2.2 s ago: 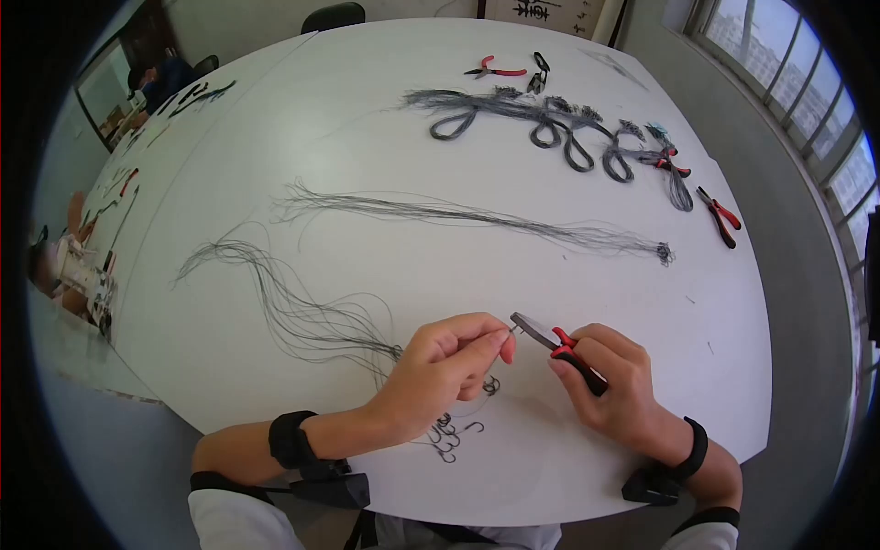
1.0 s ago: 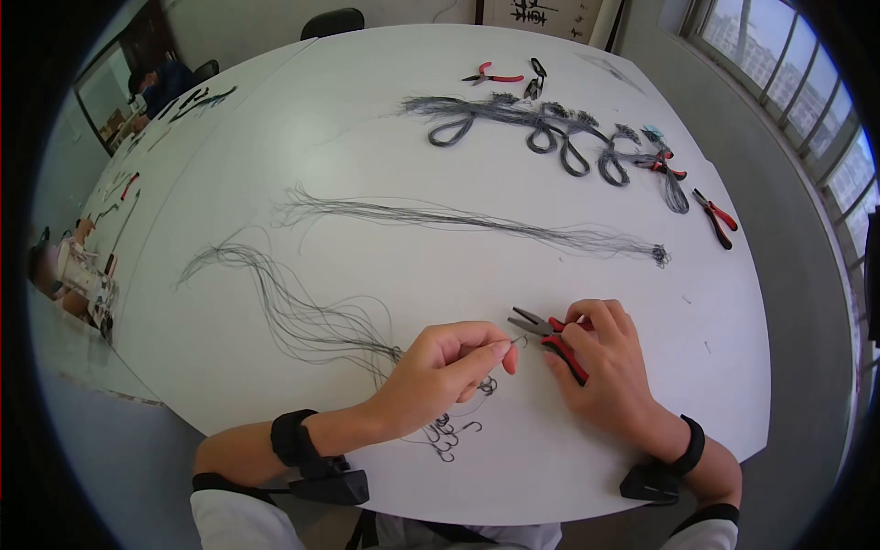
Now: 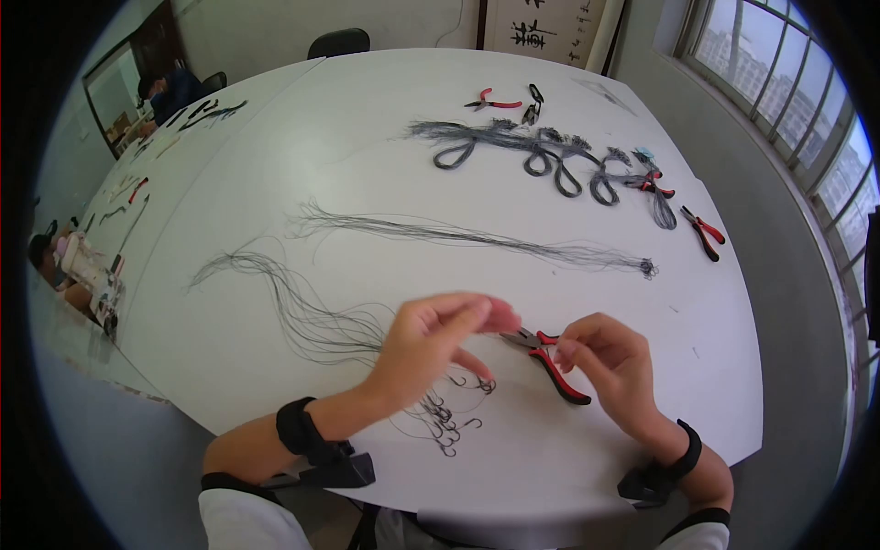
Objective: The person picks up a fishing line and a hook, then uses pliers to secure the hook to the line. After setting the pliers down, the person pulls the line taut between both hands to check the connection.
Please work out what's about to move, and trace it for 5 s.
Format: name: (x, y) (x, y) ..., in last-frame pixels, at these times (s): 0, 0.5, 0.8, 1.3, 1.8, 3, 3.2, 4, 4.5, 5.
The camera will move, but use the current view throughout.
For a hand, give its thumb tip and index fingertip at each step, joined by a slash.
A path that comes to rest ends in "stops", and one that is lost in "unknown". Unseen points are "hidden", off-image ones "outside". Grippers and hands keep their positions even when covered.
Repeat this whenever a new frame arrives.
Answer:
fishing line with hook: (502, 316) (443, 238) (457, 209) (478, 232) (484, 238) hidden hidden hidden hidden hidden
left hand: (482, 298)/(507, 311) (401, 223)/(416, 236) (323, 172)/(337, 189) (312, 209)/(314, 212) (304, 209)/(309, 206) (460, 365)/(466, 351) (471, 375)/(474, 365) (511, 376)/(506, 376) stops
right hand: (564, 349)/(560, 350) (619, 290)/(614, 295) (645, 266)/(641, 271) (650, 262)/(647, 264) (653, 260)/(653, 261) (601, 282)/(603, 283) (585, 298)/(587, 302) (527, 392)/(520, 380) (532, 379)/(522, 368) (531, 385)/(522, 364)

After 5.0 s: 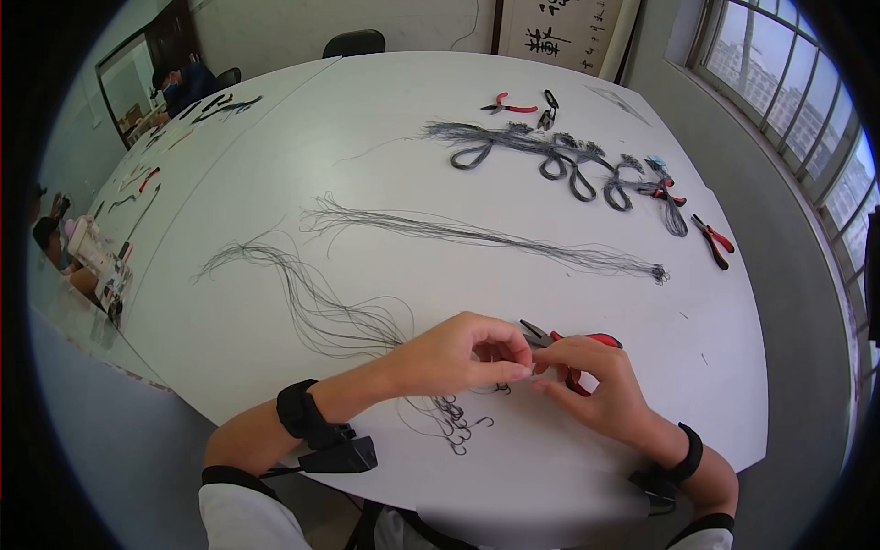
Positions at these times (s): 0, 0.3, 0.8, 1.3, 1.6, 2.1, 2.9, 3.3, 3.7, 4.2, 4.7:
fishing line with hook: (531, 370) (532, 368) (524, 327) (544, 363) (536, 340) (539, 352) (536, 373) (536, 371) (538, 378) (543, 372) (540, 372)
left hand: (525, 375)/(522, 373) (522, 371)/(518, 379) (509, 300)/(506, 329) (533, 364)/(535, 383) (518, 320)/(531, 359) (531, 346)/(542, 353) (530, 376)/(535, 394) (529, 373)/(535, 391) (527, 380)/(531, 387) (537, 369)/(543, 382) (528, 375)/(535, 384)
right hand: (545, 384)/(536, 361) (547, 374)/(549, 366) (557, 371)/(559, 365) (574, 360)/(573, 356) (570, 359)/(568, 356) (551, 377)/(548, 372) (552, 375)/(550, 369) (552, 372)/(555, 365) (550, 385)/(547, 385) (561, 372)/(562, 365) (551, 385)/(552, 381)

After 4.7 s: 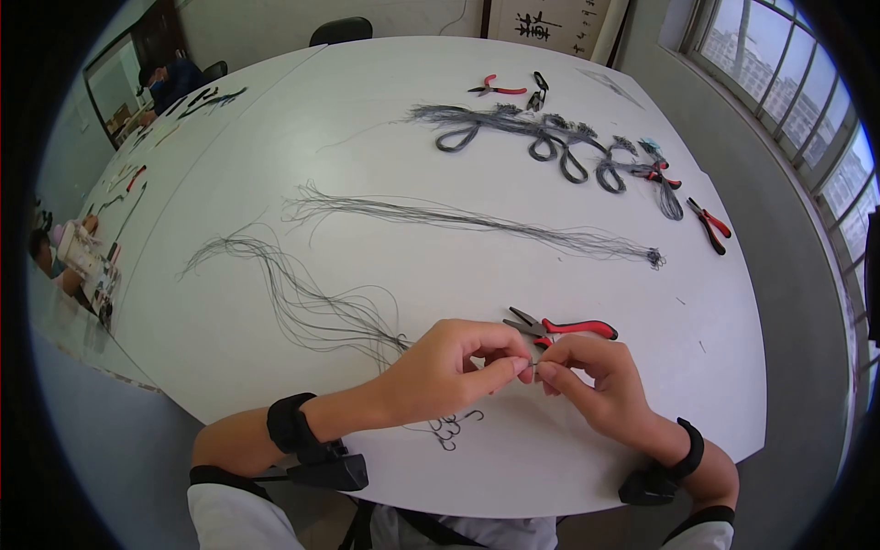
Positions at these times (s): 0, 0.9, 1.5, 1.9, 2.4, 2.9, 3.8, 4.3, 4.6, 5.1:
fishing line with hook: (531, 363) (531, 363) (536, 360) (531, 363) (527, 359) (525, 368) (501, 320) stops
left hand: (518, 367)/(525, 377) (515, 368)/(521, 372) (525, 357)/(534, 377) (523, 364)/(529, 380) (520, 362)/(528, 376) (523, 364)/(526, 390) (496, 321)/(511, 341) stops
right hand: (542, 377)/(544, 372) (546, 368)/(546, 366) (550, 363)/(549, 366) (554, 363)/(551, 359) (548, 362)/(547, 349) (548, 380)/(545, 371) (551, 359)/(564, 338) (545, 365)/(553, 343) (538, 370)/(555, 352) (540, 360)/(561, 357)

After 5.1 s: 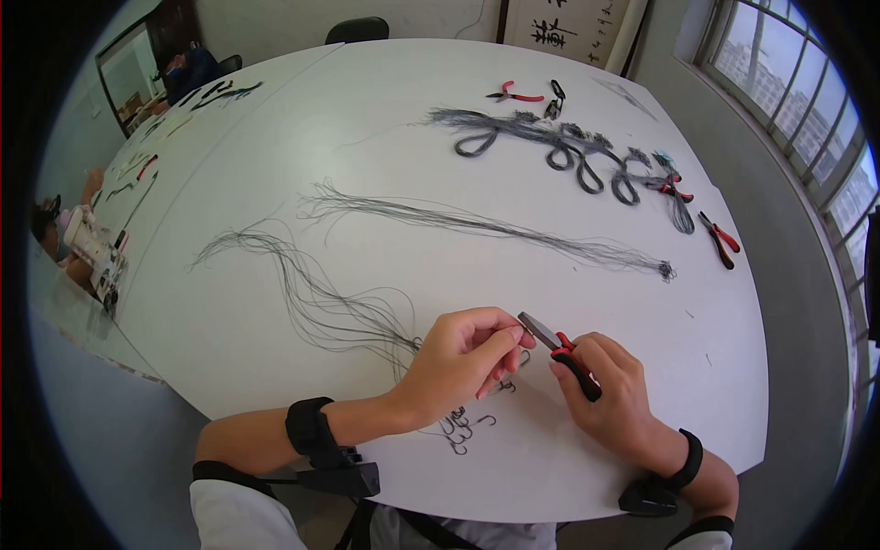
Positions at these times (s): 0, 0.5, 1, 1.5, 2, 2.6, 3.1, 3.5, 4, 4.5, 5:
red and black pliers: (565, 352) (567, 347) (566, 350) (568, 349) (569, 348) (569, 346) (580, 329) stops
fishing line with hook: (521, 329) (520, 326) (522, 328) (524, 326) (524, 328) (523, 328) (531, 335) (539, 355) (549, 364) (506, 278) (500, 215)
left hand: (517, 330)/(530, 348) (514, 325)/(530, 344) (520, 328)/(532, 342) (519, 332)/(523, 349) (519, 327)/(517, 349) (517, 330)/(515, 351) (529, 335)/(534, 355) (530, 359)/(536, 367) (538, 366)/(548, 374) (487, 265)/(501, 287) (395, 188)/(407, 209)
right hand: (555, 368)/(576, 365) (561, 368)/(574, 360) (560, 367)/(575, 367) (566, 364)/(579, 366) (566, 364)/(581, 363) (567, 364)/(580, 363) (573, 351)/(587, 337) (581, 346)/(594, 328) (561, 372)/(559, 368) (623, 305)/(622, 309) (676, 259)/(674, 264)

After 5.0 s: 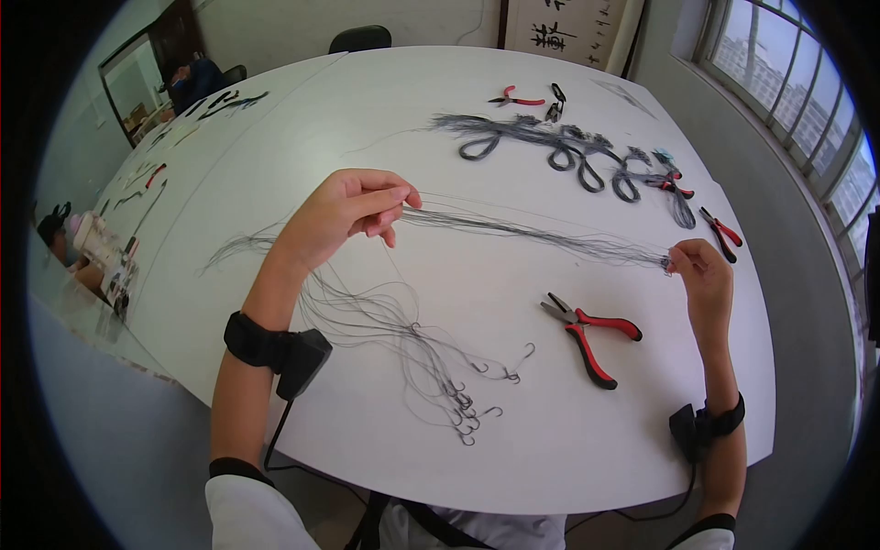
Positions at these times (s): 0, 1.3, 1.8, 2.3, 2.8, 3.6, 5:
fishing line with hook: (502, 212) (515, 228) (508, 228) hidden hidden hidden hidden
fishing line with hook: hidden hidden hidden hidden hidden (523, 354) (539, 317)
left hand: (402, 189)/(414, 208) (349, 186)/(354, 190) (342, 188)/(341, 176) (451, 267)/(453, 259) (500, 377)/(501, 369) (511, 361)/(515, 361) (534, 307)/(524, 343)
right hand: (675, 251)/(673, 256) (674, 257)/(674, 258) (675, 261)/(675, 258) (629, 274)/(631, 271) (577, 319)/(582, 314) (551, 356)/(552, 350) (565, 346)/(562, 338)

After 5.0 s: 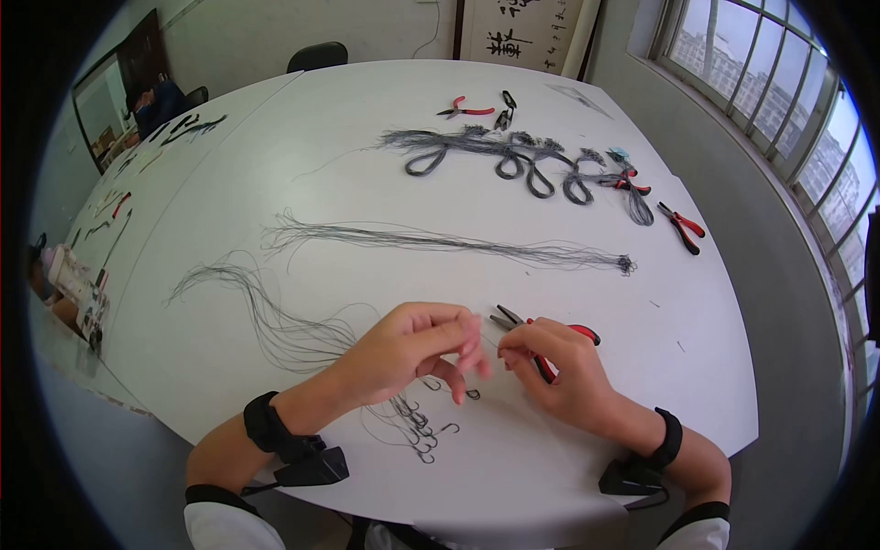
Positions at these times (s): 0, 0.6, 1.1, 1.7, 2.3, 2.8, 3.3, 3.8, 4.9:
fishing line with hook: (481, 333) (501, 364) (490, 348) (494, 355) (490, 338) (492, 340) (485, 337) (489, 370) (494, 366)
left hand: (472, 323)/(465, 360) (490, 361)/(487, 383) (480, 343)/(487, 366) (487, 343)/(491, 381) (470, 327)/(486, 361) (478, 320)/(505, 331) (455, 299)/(485, 324) (486, 369)/(491, 380) (483, 365)/(497, 385)
right hand: (514, 358)/(509, 351) (517, 363)/(515, 358) (519, 364)/(518, 360) (532, 350)/(532, 345) (533, 348)/(532, 343) (500, 392)/(495, 385) (509, 378)/(509, 371) (511, 390)/(504, 383) (518, 360)/(516, 354)

